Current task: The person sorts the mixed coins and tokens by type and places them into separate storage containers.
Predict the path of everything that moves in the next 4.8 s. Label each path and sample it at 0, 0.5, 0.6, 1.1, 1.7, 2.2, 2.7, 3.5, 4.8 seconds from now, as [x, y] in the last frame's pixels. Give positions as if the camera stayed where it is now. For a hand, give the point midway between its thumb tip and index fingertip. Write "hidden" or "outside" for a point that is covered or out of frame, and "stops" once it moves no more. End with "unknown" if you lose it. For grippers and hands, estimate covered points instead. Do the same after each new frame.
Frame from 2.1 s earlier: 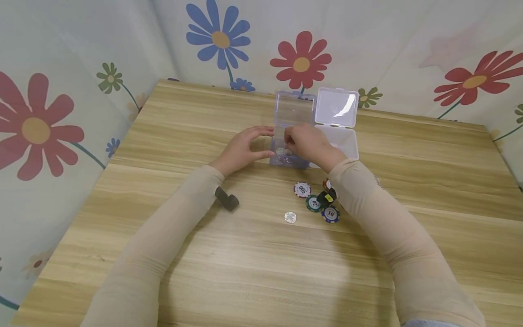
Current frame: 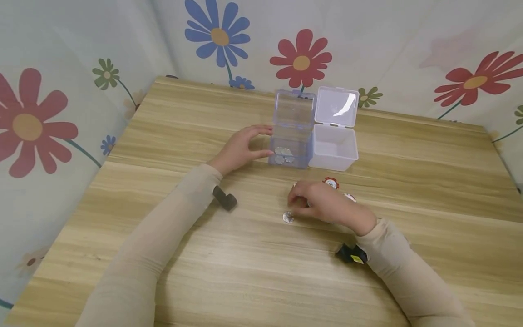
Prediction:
right hand: [284, 209] [281, 215] [281, 215] [283, 214] [283, 214] [286, 196] [288, 174] [292, 147] [282, 143]

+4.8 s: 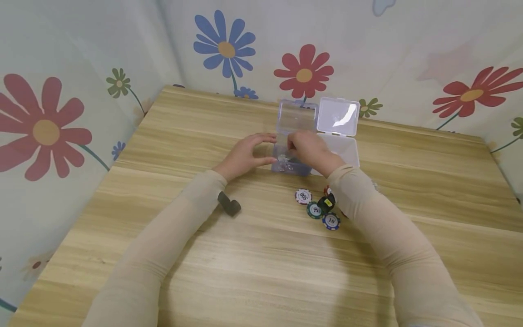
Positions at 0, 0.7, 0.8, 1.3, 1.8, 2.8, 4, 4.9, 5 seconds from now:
right hand: [285, 151] [286, 151] [286, 151] [283, 151] [281, 152] [313, 146] [342, 155] stops

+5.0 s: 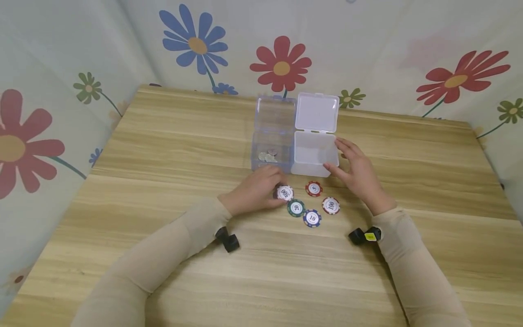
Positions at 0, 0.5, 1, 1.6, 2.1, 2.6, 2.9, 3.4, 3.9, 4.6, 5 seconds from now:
white and purple 500 poker chip: [284, 193] [289, 184] [293, 171] [301, 151] [307, 149] [302, 159] stops
left hand: [280, 193] [284, 185] [288, 171] [296, 152] [302, 151] [301, 151] [301, 151] [304, 155] [300, 174] [294, 204] [292, 207]

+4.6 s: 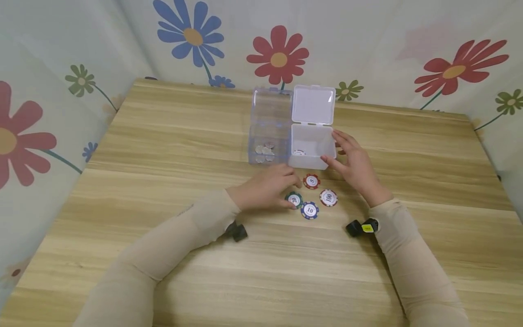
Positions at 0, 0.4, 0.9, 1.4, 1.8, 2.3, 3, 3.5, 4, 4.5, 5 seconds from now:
green poker chip: [294, 200] [293, 199] [294, 198] [295, 195] [296, 185] [297, 170] [302, 146] [312, 138] [312, 142] [311, 152] [311, 152]
left hand: [292, 197] [290, 200] [289, 199] [291, 194] [292, 186] [293, 170] [297, 147] [306, 140] stops

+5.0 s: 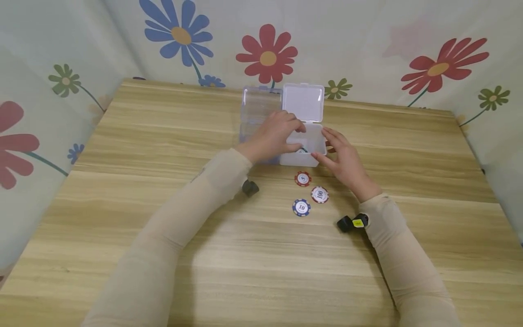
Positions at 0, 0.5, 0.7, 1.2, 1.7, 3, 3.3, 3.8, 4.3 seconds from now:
left hand: [297, 140] [298, 149] [300, 157] [302, 175] [301, 192] [296, 207] [297, 206] [298, 204] [298, 197]

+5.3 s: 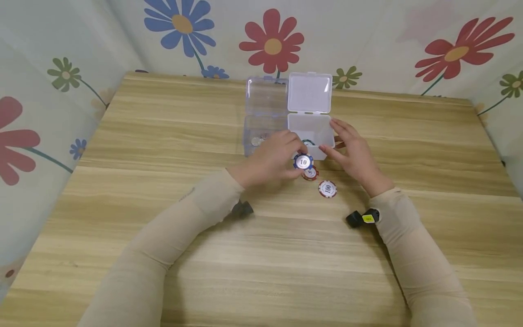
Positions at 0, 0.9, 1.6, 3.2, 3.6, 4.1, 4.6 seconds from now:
blue 10 poker chip: [303, 162] [304, 135] [307, 131] [307, 139] stops
left hand: [299, 161] [300, 136] [303, 133] [307, 131] [308, 129] [308, 133] [306, 149]

